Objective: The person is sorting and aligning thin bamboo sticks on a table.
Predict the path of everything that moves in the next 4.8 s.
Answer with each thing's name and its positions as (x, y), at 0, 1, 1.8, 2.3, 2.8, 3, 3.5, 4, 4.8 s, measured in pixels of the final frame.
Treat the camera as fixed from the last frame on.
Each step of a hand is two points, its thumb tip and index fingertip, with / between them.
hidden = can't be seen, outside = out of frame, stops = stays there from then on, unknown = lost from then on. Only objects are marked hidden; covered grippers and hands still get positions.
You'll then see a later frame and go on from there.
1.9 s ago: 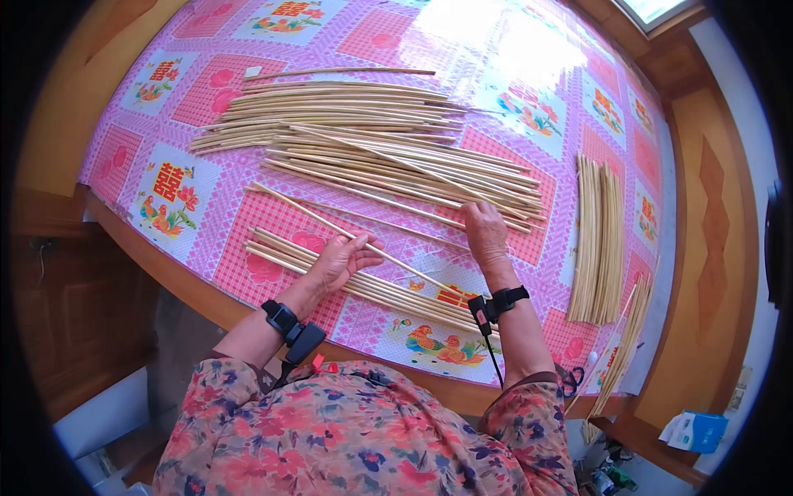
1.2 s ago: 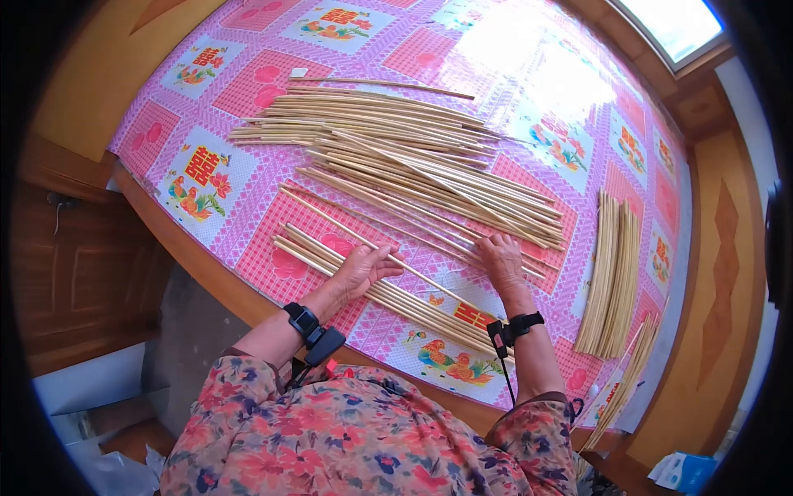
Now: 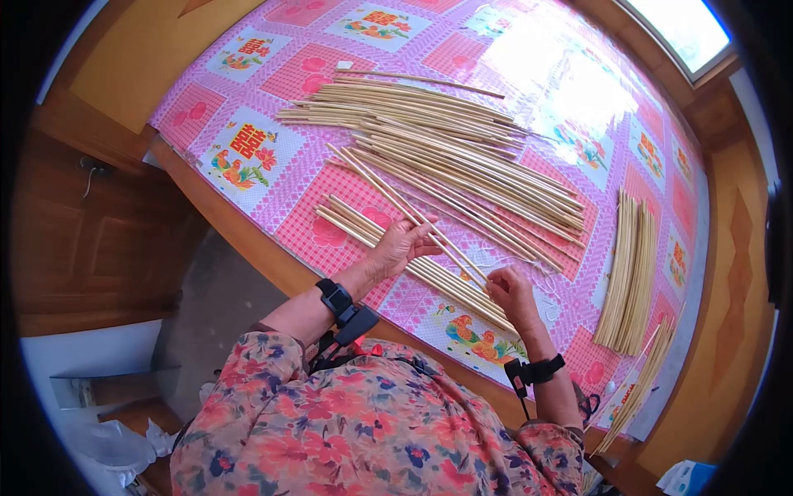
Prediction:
thin bamboo stick: (414, 223) (411, 220) (440, 238) (424, 225) (451, 223) (448, 223) (447, 228) (456, 239) (427, 228)
thin bamboo stick: (424, 219) (419, 218) (451, 239) (537, 200) (521, 227) (494, 232) (470, 236) (464, 237) (437, 228)
left hand: (427, 220)/(437, 219) (421, 213)/(428, 217) (419, 213)/(431, 215) (417, 212)/(428, 208) (450, 212)/(463, 200) (442, 209)/(454, 198) (418, 203)/(423, 203) (400, 203)/(401, 202) (401, 207)/(406, 211)
right hand: (488, 283)/(491, 277) (479, 272)/(479, 269) (453, 242)/(463, 238) (545, 210)/(549, 216) (543, 227)/(535, 223) (512, 237)/(501, 237) (527, 267)/(515, 258) (543, 273)/(536, 263) (529, 276)/(526, 271)

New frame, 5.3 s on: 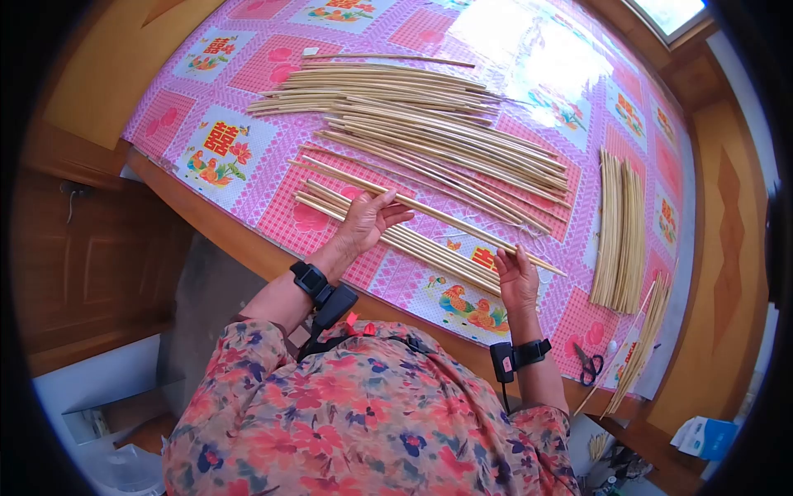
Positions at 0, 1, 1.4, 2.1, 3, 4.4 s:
thin bamboo stick: (419, 208) (426, 214) (435, 222) (437, 232) (450, 239) (457, 247)
thin bamboo stick: (430, 210) (438, 217) (447, 226) (449, 234) (460, 241) (464, 248)
left hand: (390, 187)/(399, 191) (405, 193)/(411, 198) (414, 202)/(419, 207) (414, 211)/(420, 215) (359, 176)/(371, 180) (452, 246)/(449, 252)
right hand: (521, 246)/(516, 244) (516, 257)/(506, 254) (456, 238)/(457, 224) (462, 245)/(459, 231) (471, 249)/(467, 231) (461, 251)/(460, 236)

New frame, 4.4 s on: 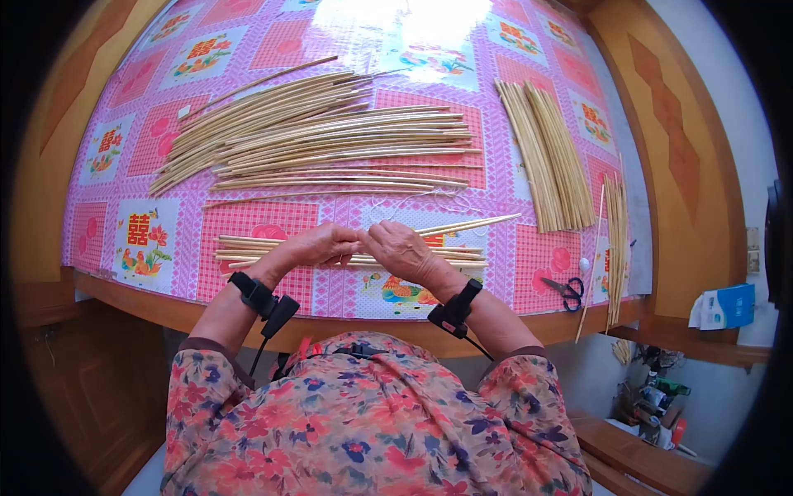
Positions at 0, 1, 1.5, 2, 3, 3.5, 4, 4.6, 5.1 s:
thin bamboo stick: (368, 243) (367, 241) (356, 244) (354, 245) (340, 239) stops
thin bamboo stick: (374, 241) (371, 237) (360, 239) (358, 243) (344, 236) stops
left hand: (361, 245)/(363, 251) (353, 246)/(351, 256) (350, 245)/(345, 254) (355, 250)/(349, 255) (330, 222)/(330, 217) (331, 260)/(332, 255) (327, 249)/(330, 245) (327, 256)/(329, 252) (328, 260)/(327, 256)
right hand: (373, 245)/(366, 231) (474, 199)/(470, 191) (462, 211)/(446, 219) (372, 251)/(362, 236) (356, 240)/(351, 229) stops

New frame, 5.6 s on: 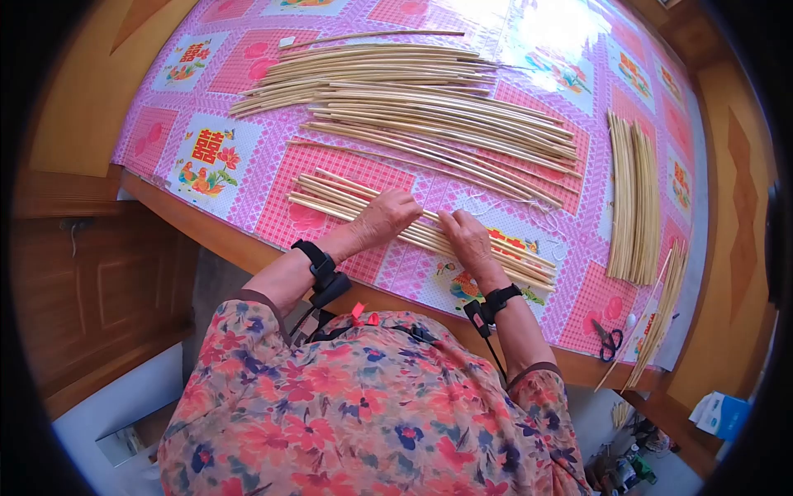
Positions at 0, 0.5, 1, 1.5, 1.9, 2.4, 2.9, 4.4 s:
thin bamboo stick: (429, 216) (447, 220) (448, 225) (441, 209) (438, 190) (438, 198) (455, 189) (449, 164)
thin bamboo stick: (434, 216) (452, 219) (453, 225) (446, 208) (443, 187) (444, 195) (460, 185) (455, 161)
white string: (502, 205) (502, 205) (502, 205) (502, 205) (519, 209) (508, 202) (494, 208) (606, 280)
left hand: (417, 212)/(422, 206) (450, 216)/(442, 222) (448, 230)/(440, 231) (435, 208)/(426, 217) (441, 195)/(435, 206) (441, 200)/(430, 211) (457, 188)/(457, 201) (449, 165)/(447, 175)
right hand: (446, 222)/(442, 210) (462, 229)/(454, 211) (464, 233)/(454, 215) (497, 231)/(500, 220) (555, 243)/(557, 241) (550, 239)/(550, 238) (516, 205)/(514, 206) (725, 365)/(725, 358)

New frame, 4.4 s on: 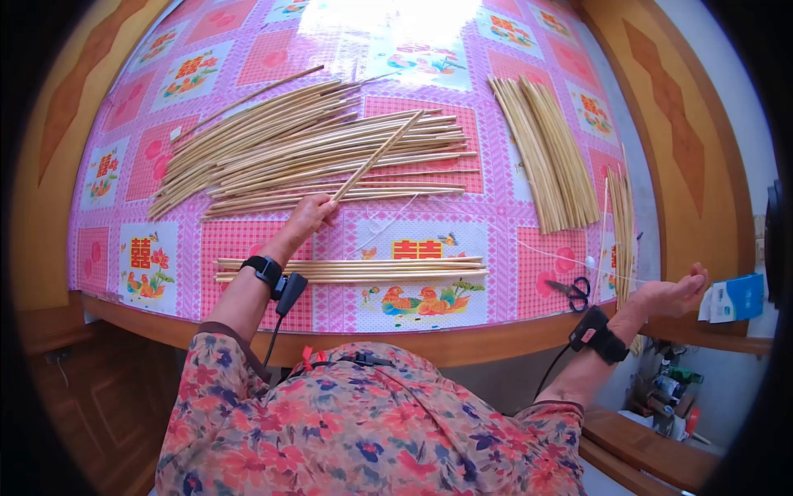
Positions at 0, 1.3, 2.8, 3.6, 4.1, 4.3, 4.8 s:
thin bamboo stick: (337, 198) (356, 186) (353, 203) (328, 254) (332, 258) (332, 259) (331, 270)
thin bamboo stick: (341, 193) (360, 182) (356, 198) (330, 246) (334, 250) (334, 251) (334, 265)
white string: (527, 246) (404, 201) (381, 231) (369, 237) (380, 236) (382, 236) (374, 242)
left hand: (336, 200)/(339, 209) (359, 186)/(361, 189) (350, 204)/(355, 217) (321, 254)/(332, 265) (324, 259)/(334, 270) (325, 260)/(335, 271) (325, 273)/(334, 284)
right hand: (702, 270)/(701, 262) (450, 205)/(449, 202) (422, 218)/(418, 213) (347, 276)/(339, 259) (355, 283)/(340, 262) (356, 285)/(339, 263) (349, 290)/(339, 277)

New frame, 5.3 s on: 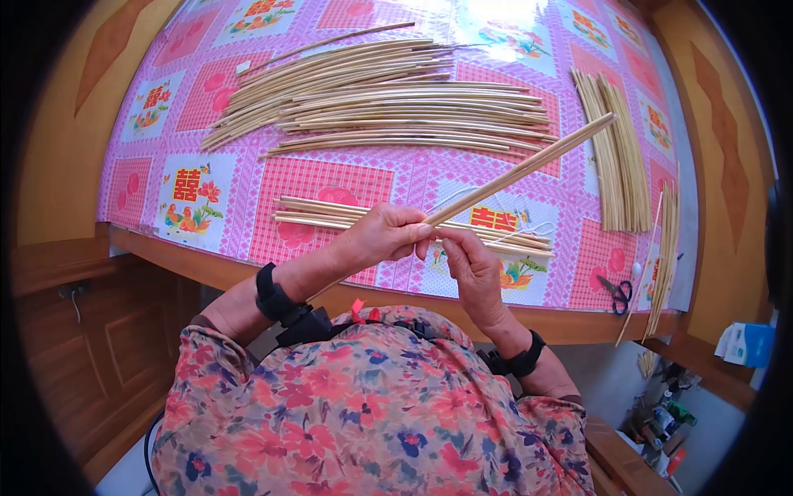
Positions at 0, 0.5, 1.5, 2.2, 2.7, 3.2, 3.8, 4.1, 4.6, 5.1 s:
thin bamboo stick: (431, 222) (433, 222) (437, 228) (437, 224) (452, 213) (453, 201) (448, 192) (440, 191) (427, 186) (444, 182)
thin bamboo stick: (435, 217) (437, 217) (442, 223) (442, 220) (457, 210) (458, 198) (453, 190) (445, 189) (434, 187) (451, 182)
white string: (483, 192) (483, 193) (476, 189) (468, 188) (469, 190) (499, 204) (455, 187) (451, 185) (504, 164) (473, 180)
left hand: (429, 225)/(432, 240) (433, 223)/(436, 238) (432, 229)/(432, 245) (434, 227)/(429, 242) (444, 220)/(439, 222) (447, 206)/(443, 210) (444, 190)/(436, 187) (437, 190)/(435, 188) (428, 189)/(423, 187) (438, 182)/(433, 182)
right hand: (446, 242)/(439, 232) (449, 234)/(444, 230) (455, 247)/(446, 241) (449, 228)/(442, 227) (456, 204)/(448, 205) (464, 185)/(452, 184) (466, 183)/(473, 179) (456, 178)/(464, 180) (609, 80)/(592, 80) (476, 172)/(476, 163)

